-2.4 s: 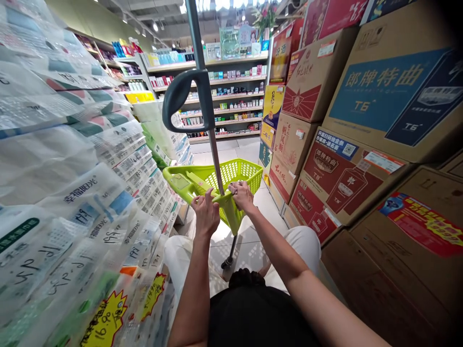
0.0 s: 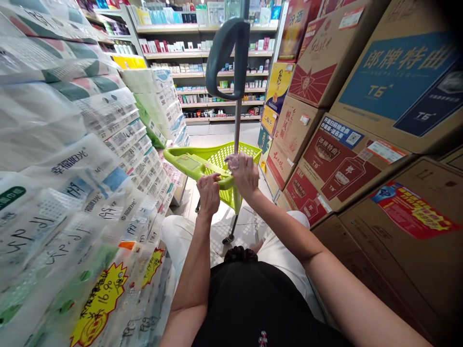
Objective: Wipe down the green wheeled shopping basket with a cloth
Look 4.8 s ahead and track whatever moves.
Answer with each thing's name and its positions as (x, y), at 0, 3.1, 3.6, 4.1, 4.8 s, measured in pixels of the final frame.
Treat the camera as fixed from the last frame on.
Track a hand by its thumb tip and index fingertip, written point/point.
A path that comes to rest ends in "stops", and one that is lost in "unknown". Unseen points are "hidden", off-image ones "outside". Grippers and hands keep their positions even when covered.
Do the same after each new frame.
green wheeled shopping basket: (218, 167) (234, 165) (233, 166) (233, 165) (228, 165)
pale pink cloth: (234, 164) hidden hidden (246, 178) (246, 178)
left hand: (215, 183)/(221, 176) (234, 178)/(241, 177) (237, 178)/(241, 178) (218, 179)/(229, 179) (219, 184)/(229, 181)

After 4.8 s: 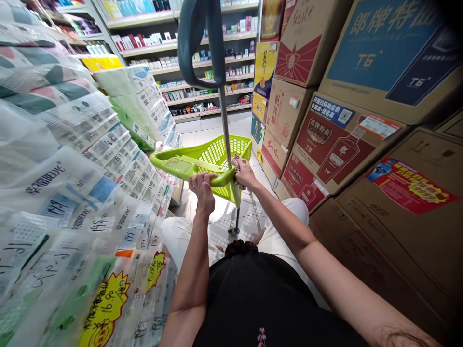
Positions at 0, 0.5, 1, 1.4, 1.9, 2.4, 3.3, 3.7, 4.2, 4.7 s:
green wheeled shopping basket: (213, 162) (208, 161) (212, 164) (211, 162) (209, 162) (210, 163) (213, 163) (214, 164) (215, 167) (223, 168)
pale pink cloth: (238, 172) (220, 179) (207, 154) (223, 157) (223, 163) (224, 168) (196, 177) (192, 180) (196, 185) (201, 187)
left hand: (205, 183)/(218, 178) (225, 190)/(221, 186) (198, 138)/(197, 140) (227, 151)/(221, 140) (226, 158)/(224, 152) (225, 152)/(224, 150) (198, 182)/(199, 175) (205, 182)/(202, 177) (200, 187)/(195, 182) (196, 183)/(189, 179)
right hand: (236, 171)/(232, 160) (224, 197)/(225, 179) (230, 174)/(226, 162) (217, 185)/(226, 166) (215, 189)/(227, 166) (234, 162)/(227, 163) (241, 162)/(234, 166) (243, 162)/(236, 167) stops

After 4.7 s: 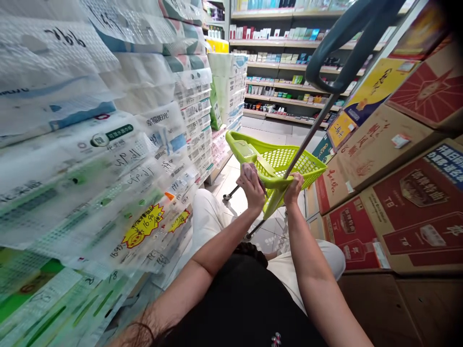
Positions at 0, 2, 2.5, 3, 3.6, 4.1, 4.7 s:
pale pink cloth: (249, 174) hidden (242, 153) (252, 151) (262, 169) (263, 165) (256, 180)

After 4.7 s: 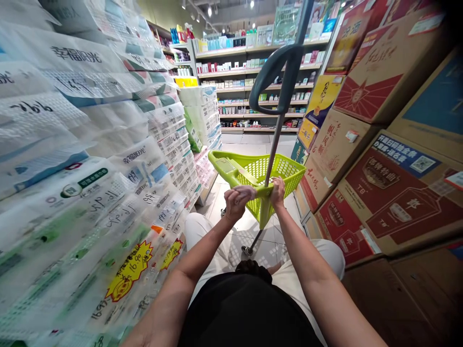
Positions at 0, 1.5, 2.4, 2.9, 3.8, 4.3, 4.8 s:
pale pink cloth: (243, 194) (240, 182) (246, 173) (223, 170) (226, 185) (228, 183) (223, 182)
left hand: (246, 195)/(248, 194) (242, 181)/(243, 175) (247, 172)/(248, 170) (230, 165)/(233, 166) (223, 180)/(216, 176) (224, 178)/(221, 173) (218, 176)/(218, 172)
right hand: (278, 179)/(272, 183) (264, 187)/(261, 182) (269, 181)/(267, 187) (277, 183)/(276, 190) (279, 184)/(279, 192) (281, 186)/(281, 193) (289, 183)/(289, 188)

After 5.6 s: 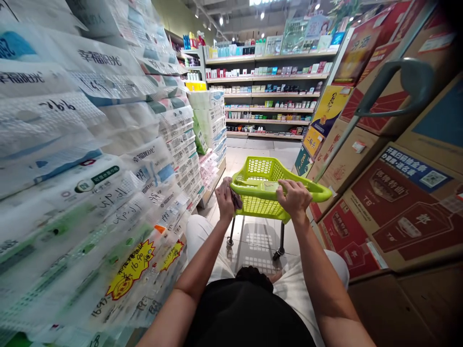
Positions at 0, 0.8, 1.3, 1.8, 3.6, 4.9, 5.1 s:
pale pink cloth: (234, 197) (232, 191) (241, 205) (240, 206) (240, 206) (254, 196) (249, 197)
left hand: (226, 184)/(227, 180) (235, 177)/(236, 183) (232, 190)/(240, 190) (232, 188)/(236, 190) (231, 189)/(234, 187) (257, 193)/(263, 192) (255, 193)/(260, 192)
right hand: (280, 186)/(278, 179) (292, 191)/(286, 183) (295, 190)/(288, 183) (294, 190)/(287, 184) (293, 190)/(286, 183) (292, 202)/(290, 210) (297, 205)/(292, 211)

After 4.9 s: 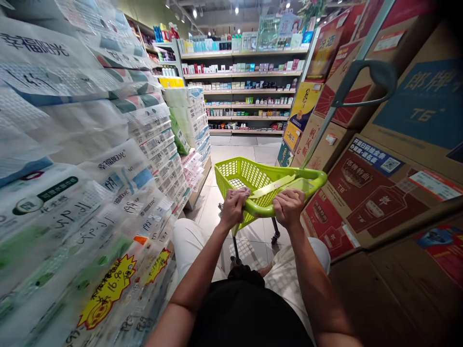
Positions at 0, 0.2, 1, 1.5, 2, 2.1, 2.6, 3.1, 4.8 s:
green wheeled shopping basket: (257, 187) (254, 185) (249, 184) stops
pale pink cloth: (239, 196) (234, 197) (236, 197) (234, 201) (237, 207) (237, 214) (241, 219) (245, 218) (233, 217)
left hand: (241, 192)/(247, 190) (239, 193)/(245, 190) (248, 191)/(252, 193) (238, 203)/(234, 192) (241, 212)/(241, 202) (240, 215)/(238, 205) (245, 225)/(249, 219) (246, 224)/(255, 217) (237, 215)/(238, 213)
right hand: (275, 198)/(274, 206) (280, 200)/(276, 207) (287, 196)/(278, 204) (289, 195)/(280, 202) (294, 195)/(284, 203) (294, 195)/(283, 203) (293, 195)/(282, 202) (291, 195)/(282, 202) (272, 194)/(266, 199)

